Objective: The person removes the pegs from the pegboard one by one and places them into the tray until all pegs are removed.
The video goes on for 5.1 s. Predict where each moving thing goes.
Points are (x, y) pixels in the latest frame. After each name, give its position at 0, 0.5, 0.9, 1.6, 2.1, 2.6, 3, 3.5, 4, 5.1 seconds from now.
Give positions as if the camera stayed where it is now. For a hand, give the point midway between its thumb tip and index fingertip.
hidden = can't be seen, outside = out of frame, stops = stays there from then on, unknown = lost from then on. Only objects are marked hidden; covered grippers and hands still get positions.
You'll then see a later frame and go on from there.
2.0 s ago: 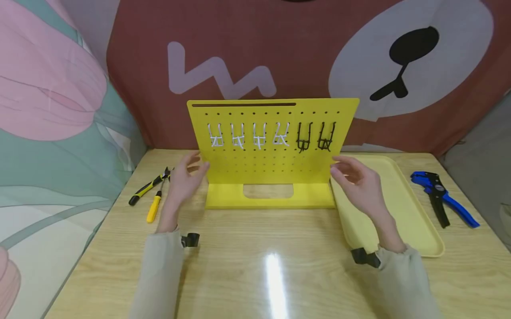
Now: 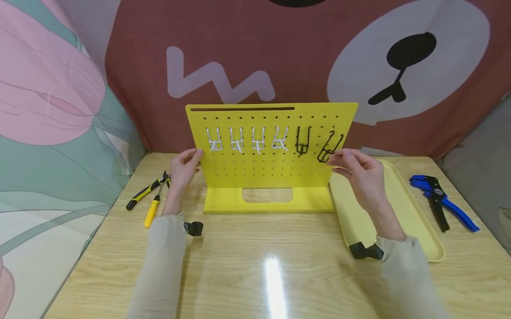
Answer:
black wire peg: (328, 150) (338, 172) (348, 176) (343, 179) stops
right hand: (341, 153) (355, 166) (363, 167) (355, 166) (351, 166) (349, 164) (353, 155) (322, 170) (305, 155) (302, 157)

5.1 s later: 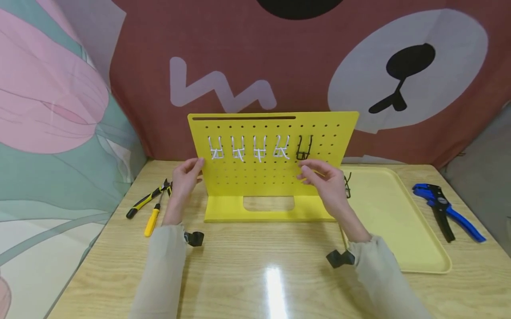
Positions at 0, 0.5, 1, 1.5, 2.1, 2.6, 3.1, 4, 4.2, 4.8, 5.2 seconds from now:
black wire peg: (303, 151) (311, 156) (320, 169) (354, 163) (370, 169) (368, 182) (362, 188) stops
right hand: (304, 165) (322, 163) (339, 166) (375, 157) (388, 158) (382, 169) (373, 175) (369, 176) (372, 170) (342, 172) (308, 181)

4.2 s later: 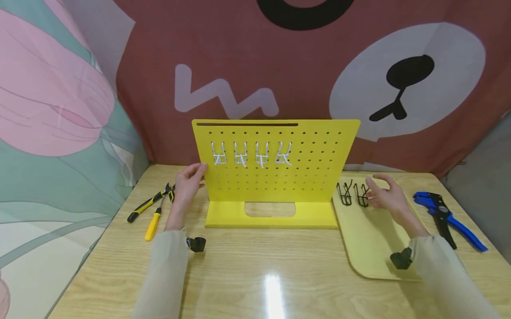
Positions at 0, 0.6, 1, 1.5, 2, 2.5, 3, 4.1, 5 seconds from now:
white wire peg: (283, 156) (283, 156) (283, 156) (283, 156) (282, 155) (283, 154) (285, 153) (308, 184) (373, 192)
right hand: (373, 177) (343, 179) (310, 187) (295, 164) (288, 163) (286, 164) (286, 167) (321, 180) (385, 183)

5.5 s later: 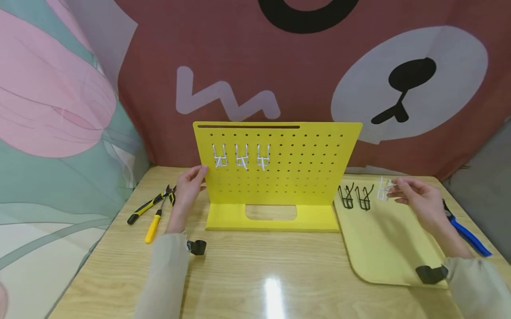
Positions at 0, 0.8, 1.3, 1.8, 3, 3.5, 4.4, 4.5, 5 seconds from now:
white wire peg: (383, 191) (380, 199) (380, 200) (381, 201) hidden (382, 201) stops
right hand: (397, 181) (391, 189) (387, 189) (389, 189) (358, 187) (326, 183) (271, 170) (269, 169) (264, 167)

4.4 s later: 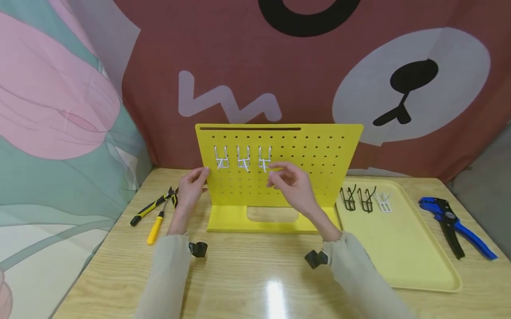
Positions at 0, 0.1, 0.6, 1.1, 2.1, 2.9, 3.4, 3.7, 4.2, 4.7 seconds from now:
white wire peg: (264, 160) (264, 160) (264, 159) (264, 158) (263, 172) (289, 197) (321, 211) (338, 215) (355, 228) (357, 228)
right hand: (272, 171) (270, 171) (265, 169) (263, 170) (268, 172) (298, 191) (330, 206) (349, 207) (365, 217) (368, 219)

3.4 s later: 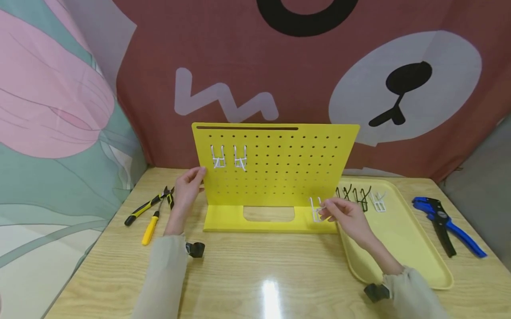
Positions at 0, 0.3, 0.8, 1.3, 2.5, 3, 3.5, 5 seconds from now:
white wire peg: (317, 211) (334, 214) (350, 227) (353, 227) stops
right hand: (326, 205) (345, 206) (360, 217) (363, 218) (313, 221) (277, 206) (254, 178) (237, 171)

